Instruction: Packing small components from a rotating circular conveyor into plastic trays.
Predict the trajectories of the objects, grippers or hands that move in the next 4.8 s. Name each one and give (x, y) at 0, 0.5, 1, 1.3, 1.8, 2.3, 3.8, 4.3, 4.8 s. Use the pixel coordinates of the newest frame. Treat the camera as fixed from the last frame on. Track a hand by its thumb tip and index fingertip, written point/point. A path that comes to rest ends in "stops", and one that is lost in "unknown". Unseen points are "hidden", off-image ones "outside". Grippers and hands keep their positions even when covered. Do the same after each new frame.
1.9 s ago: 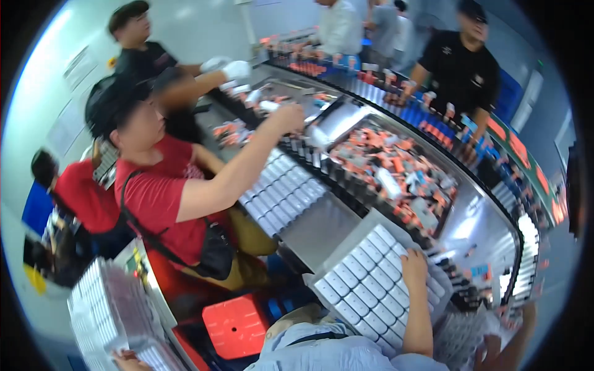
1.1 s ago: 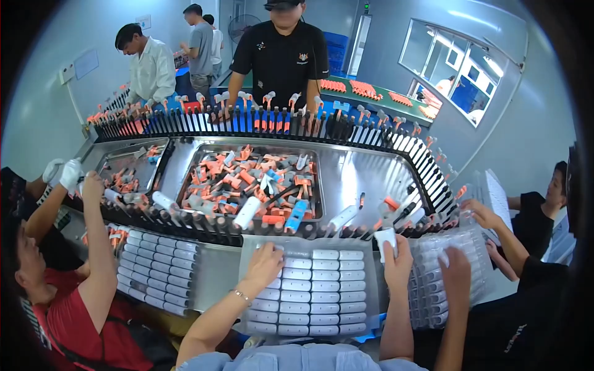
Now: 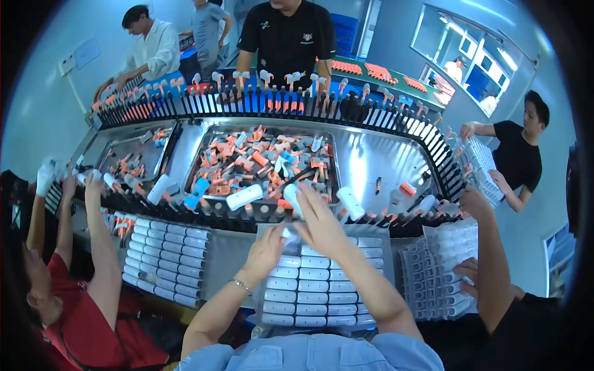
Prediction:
white plastic shell: (293, 198) (134, 183) (134, 183) (134, 183) (134, 183) (134, 183) hidden hidden hidden
white plastic shell: (290, 236) (330, 211) (295, 189) (202, 187) (202, 187) (202, 187) hidden hidden hidden
white plastic shell: hidden (343, 240) (346, 239) (370, 199) (300, 194) (299, 195) hidden hidden hidden
white plastic shell: hidden hidden hidden hidden (285, 236) (306, 230) hidden hidden hidden
white plastic shell: hidden hidden hidden hidden hidden hidden (305, 240) (344, 197) (280, 189)
white plastic shell: hidden hidden hidden hidden hidden hidden (345, 250) (341, 249) (354, 240)
left hand: (284, 241)/(281, 225) (336, 207)/(326, 204) (303, 193)/(291, 186) (287, 216)/(282, 202) (290, 240)/(291, 231) (307, 235)/(300, 220) (311, 245)/(305, 232) (344, 208)/(342, 191) (289, 192)/(274, 182)
right hand: (301, 224)/(303, 195) (344, 245)/(343, 239) (352, 245)/(355, 234) (373, 209)/(375, 194) (303, 222)/(305, 196) (310, 252)/(313, 245) (354, 248)/(355, 244) (342, 254)/(343, 246) (361, 240)/(361, 235)

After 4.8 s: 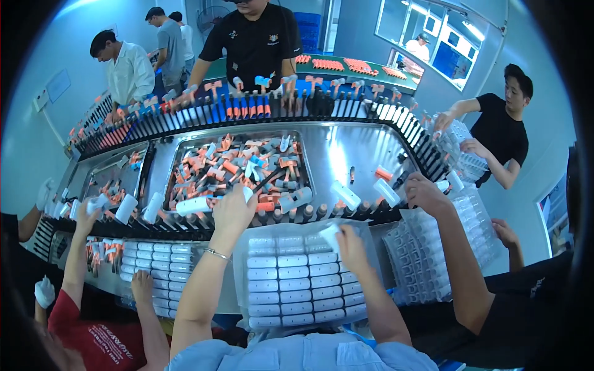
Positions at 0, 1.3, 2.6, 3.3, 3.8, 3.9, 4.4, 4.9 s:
white plastic shell: hidden hidden (302, 248) (285, 250) (324, 209) (325, 197) (272, 197) hidden
white plastic shell: hidden hidden hidden (312, 259) (321, 261) (321, 256) (358, 192) (313, 194)
left hand: (256, 197)/(241, 189) (304, 261)/(297, 247) (313, 251)/(303, 243) (294, 255)/(286, 246) (333, 216)/(318, 206) (334, 202)/(318, 199) (277, 201)/(263, 200) (242, 202)/(224, 191)
right hand: (338, 236)/(338, 230) (352, 238)/(357, 231) (309, 175)/(313, 177) (324, 262)/(322, 254) (328, 266)/(330, 254) (333, 263)/(336, 250) (366, 202)/(363, 190) (305, 194)/(313, 184)

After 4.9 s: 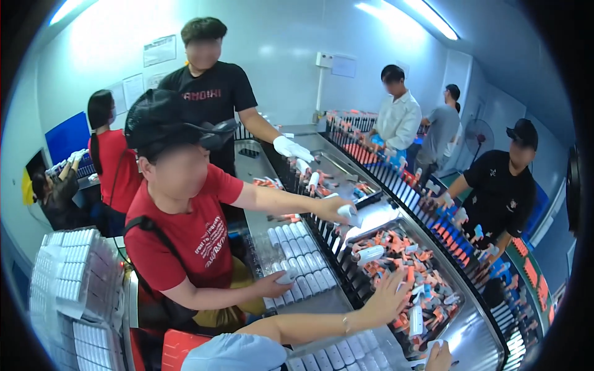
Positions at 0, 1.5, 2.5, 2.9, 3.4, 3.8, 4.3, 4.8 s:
white plastic shell: hidden (367, 342) (358, 342) (359, 342) (360, 343) (359, 344) (362, 342) outside
left hand: (406, 305)/(410, 287) (372, 347)/(373, 337) (360, 344)/(363, 335) (360, 343)/(364, 333) (364, 343)/(367, 334) (362, 345)/(365, 336) (366, 339)/(367, 337) (353, 347)/outside
right hand: (433, 343)/(441, 343) outside outside outside outside outside outside outside

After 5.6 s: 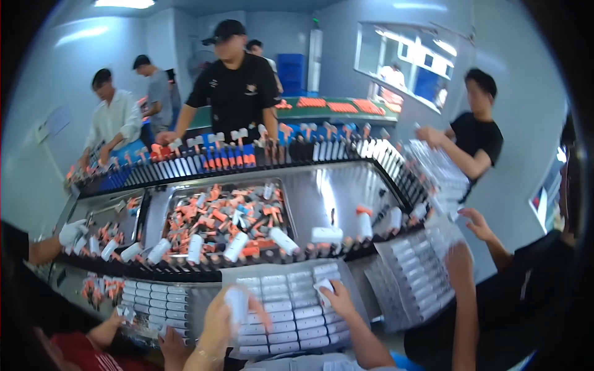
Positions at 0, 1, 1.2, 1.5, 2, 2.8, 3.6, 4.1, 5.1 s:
white plastic shell: (237, 304) (273, 289) (267, 290) (269, 290) (274, 290) (269, 289) (275, 287) stops
white plastic shell: (324, 289) (325, 289) (321, 287) (325, 287) (327, 288) (325, 286) (329, 288) (326, 287) (338, 279)
left hand: (213, 309)/(233, 316) (273, 288)/(269, 283) (269, 286)/(267, 283) (270, 287)/(269, 284) (274, 288)/(271, 284) (270, 285)/(267, 280) (273, 285)/(270, 280) stops
right hand: (321, 288)/(322, 285) (321, 289)/(325, 284) (319, 288)/(322, 282) (322, 288)/(325, 284) (325, 287)/(324, 285) (323, 282)/(321, 284) (326, 283)/(324, 284) (324, 283)/(322, 284) (334, 276)/(335, 276)

